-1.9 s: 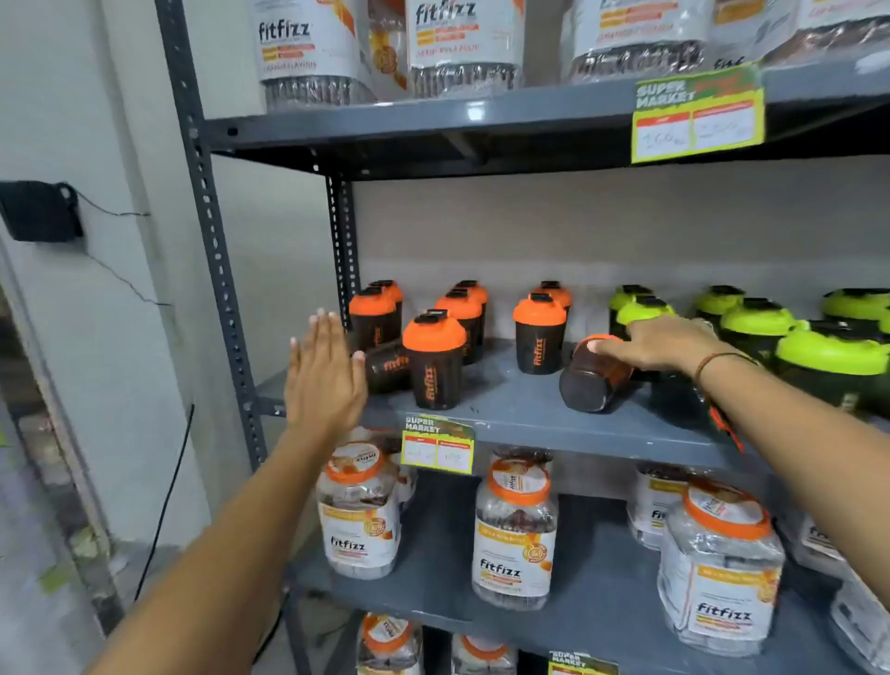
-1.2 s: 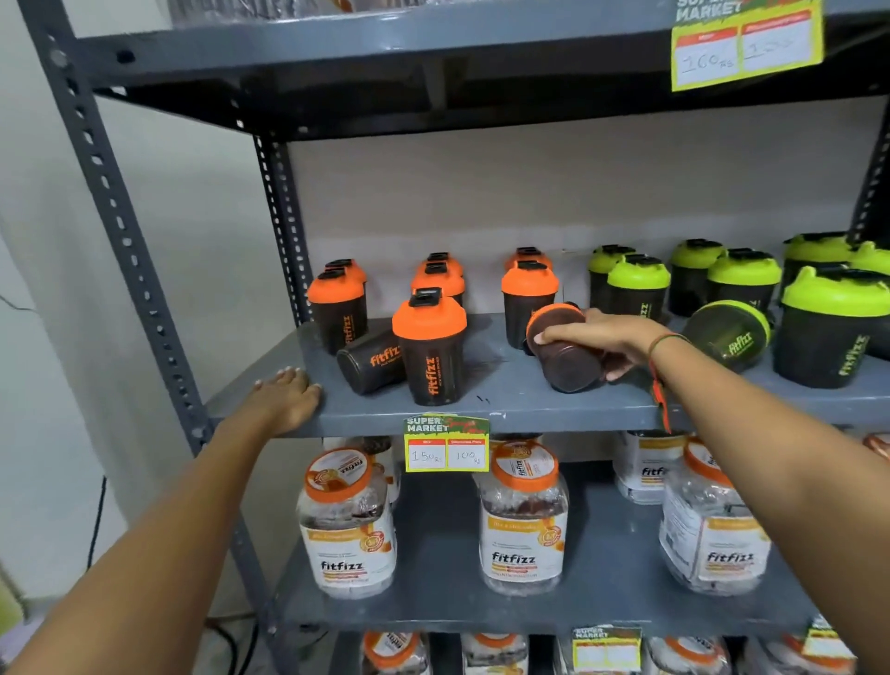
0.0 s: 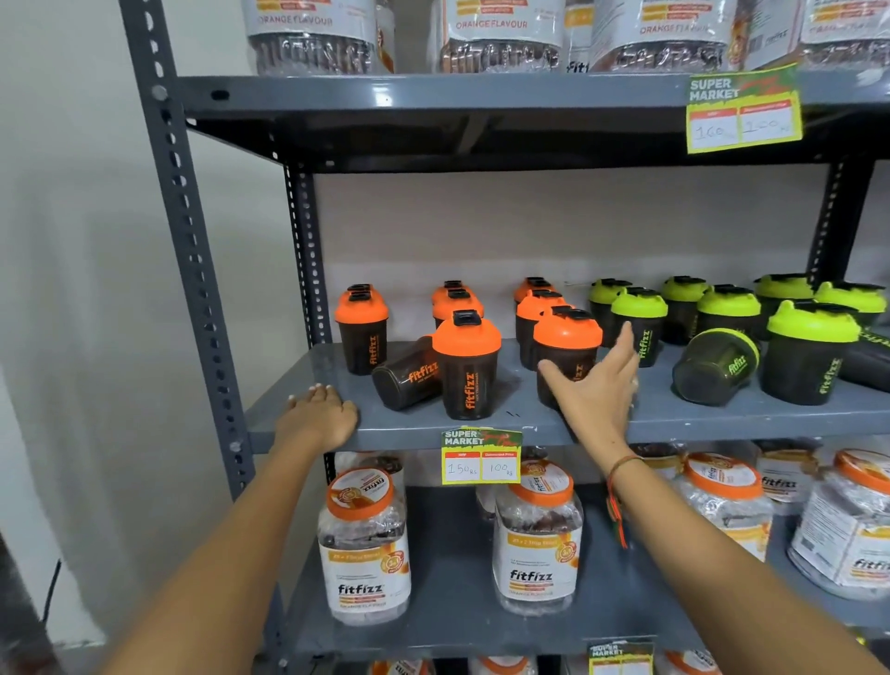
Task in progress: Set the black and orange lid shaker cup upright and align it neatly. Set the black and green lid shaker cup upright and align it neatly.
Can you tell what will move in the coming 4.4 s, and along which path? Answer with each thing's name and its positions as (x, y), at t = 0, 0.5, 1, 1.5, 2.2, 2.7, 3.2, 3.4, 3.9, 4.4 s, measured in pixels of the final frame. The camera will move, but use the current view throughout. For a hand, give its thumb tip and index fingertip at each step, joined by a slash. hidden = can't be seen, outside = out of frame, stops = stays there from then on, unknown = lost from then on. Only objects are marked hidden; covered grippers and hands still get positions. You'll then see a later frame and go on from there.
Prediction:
black shaker cup with orange lid: (409, 374) (409, 374) (406, 380) (391, 349) (366, 364) (357, 366) stops
black shaker cup with green lid: (715, 367) (715, 367) (715, 367) (715, 367) (715, 367) (715, 367) (705, 362) (692, 365) (691, 323) (659, 351)
left hand: (347, 400)/(329, 387) (348, 402)/(331, 387) (334, 403)/(319, 384) (333, 403)/(318, 384) (327, 403)/(317, 385) (328, 406)/(317, 398) (328, 404)/(318, 397) (327, 405)/(318, 402) (329, 405)/(317, 391) (328, 405)/(317, 393)
right hand: (544, 362)/(629, 325) (401, 345)/(393, 298) (415, 375)/(397, 353) (362, 359)/(342, 347) (375, 328)/(331, 305) (662, 293)/(691, 272) (672, 350)/(750, 355) (674, 355)/(746, 360) (649, 349)/(704, 337) (622, 381)/(684, 365)

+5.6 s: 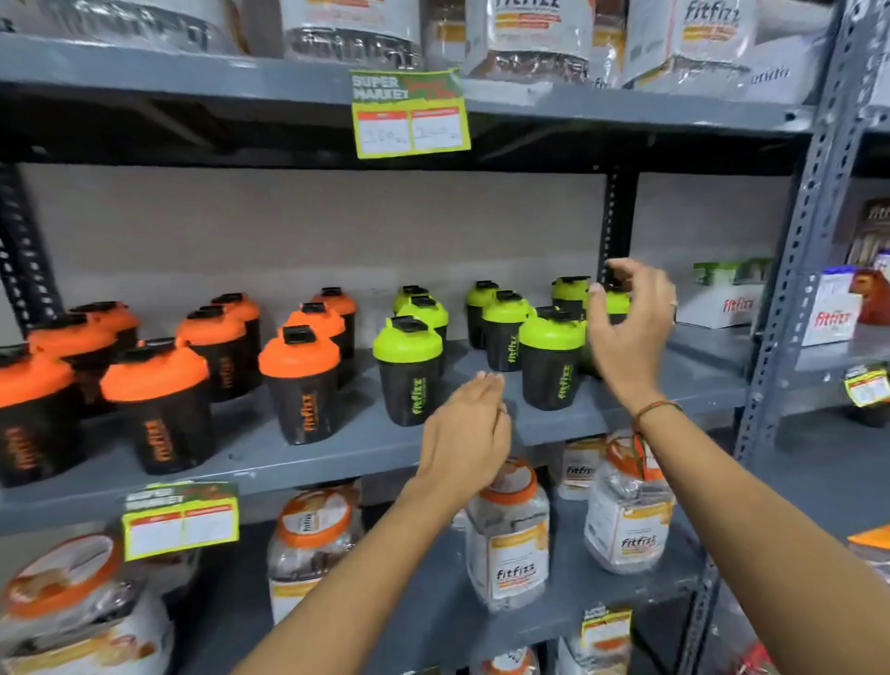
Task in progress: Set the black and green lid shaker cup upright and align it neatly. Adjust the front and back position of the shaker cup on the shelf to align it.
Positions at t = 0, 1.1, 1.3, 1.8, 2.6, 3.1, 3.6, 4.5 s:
black shaker cup with green lid: hidden (646, 328) (648, 338) (653, 341) stops
left hand: (500, 405)/(500, 380) (515, 401)/(494, 384) (515, 401)/(494, 383) (532, 390)/(501, 371) (577, 387)/(515, 370) (581, 387)/(519, 370) (589, 385)/(515, 358) (336, 412)/(268, 391)
right hand: (602, 289)/(613, 266) (628, 330)/(661, 320) (627, 344)/(665, 334) (635, 348)/(674, 330) (634, 361)/(666, 339) (638, 363)/(668, 338) (648, 346)/(701, 315) (387, 400)/(443, 349)

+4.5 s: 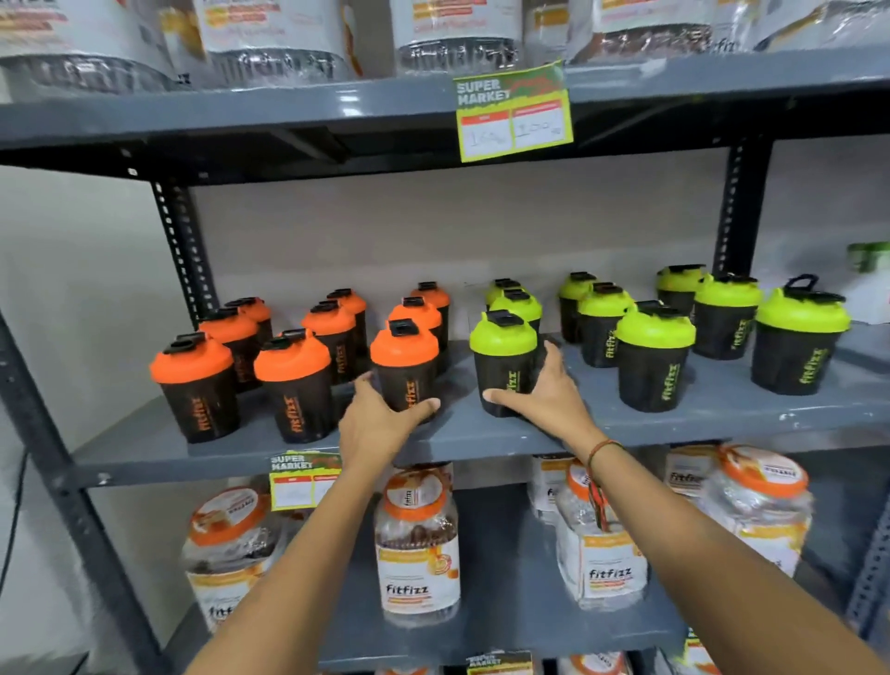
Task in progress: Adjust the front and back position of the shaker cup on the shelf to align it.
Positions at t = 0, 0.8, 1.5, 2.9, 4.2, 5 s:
black shaker cup with green lid: (503, 362) (539, 363) stops
left hand: (436, 400)/(376, 378) (445, 399)/(396, 383) (446, 400)/(393, 379) (226, 413)/(188, 401) (179, 416)/(126, 392) (279, 427)/(286, 415)
right hand: (483, 392)/(537, 343) (513, 402)/(554, 374) (513, 405)/(558, 378) (257, 416)/(322, 382) (251, 413)/(327, 352) (329, 271)/(326, 251)

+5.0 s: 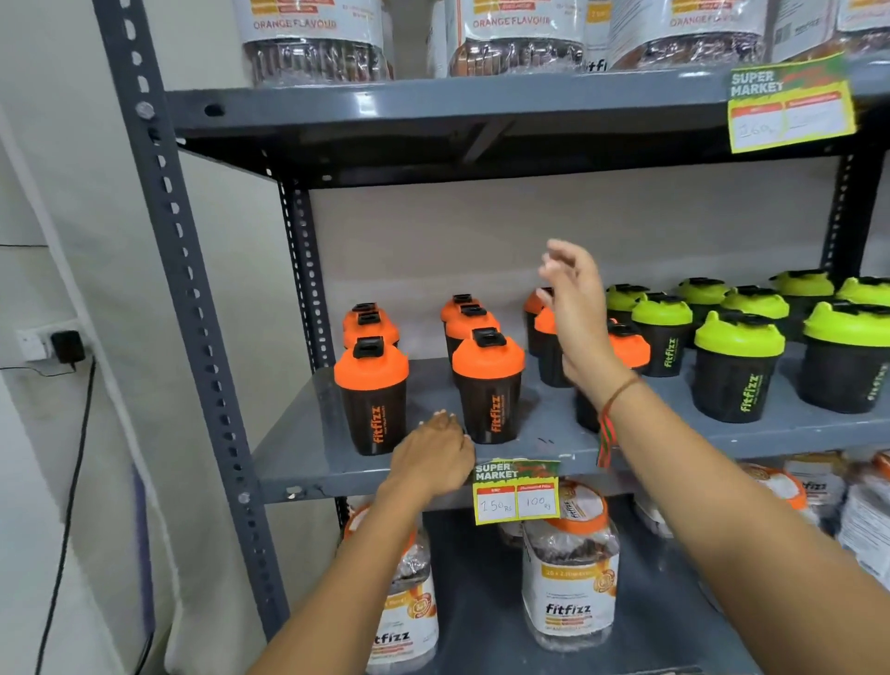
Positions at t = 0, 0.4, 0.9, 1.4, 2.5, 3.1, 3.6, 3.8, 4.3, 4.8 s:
black shaker cup with green lid: (736, 366) (736, 366) (736, 366) (736, 366) (736, 366) (736, 366) (743, 364) (737, 364) (749, 361) (768, 345)
black shaker cup with green lid: (661, 334) (661, 334) (661, 334) hidden (677, 326) (688, 320) stops
left hand: (464, 434)/(452, 423) (462, 433)/(452, 409) (463, 429)/(457, 400) (463, 430)/(457, 402) (471, 435)/(459, 417) (493, 435)/(498, 415) (672, 408)/(573, 378) (655, 401)/(574, 383) (661, 398)/(580, 381) (559, 433)/(553, 421)
right hand: (547, 268)/(544, 248) (460, 334)/(469, 301) (461, 341)/(462, 302) (519, 275)/(520, 252) (673, 327)/(650, 293) (772, 212)/(763, 214) (725, 394)/(758, 350) (716, 398)/(752, 369) (726, 396)/(768, 373) (786, 343)/(836, 300)

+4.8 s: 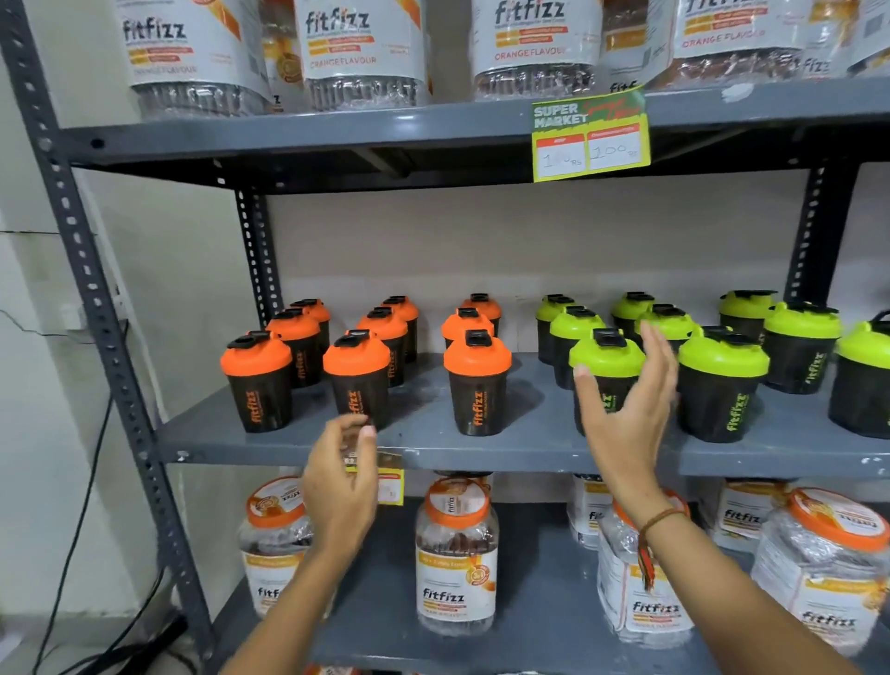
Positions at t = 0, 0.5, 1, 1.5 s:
left hand: (366, 428)/(367, 418) (334, 424)/(333, 407) (335, 421)/(338, 401) (337, 419)/(338, 397)
right hand: (585, 364)/(647, 326) (491, 282)/(504, 257) (444, 332)/(461, 305) (459, 339)/(472, 309)

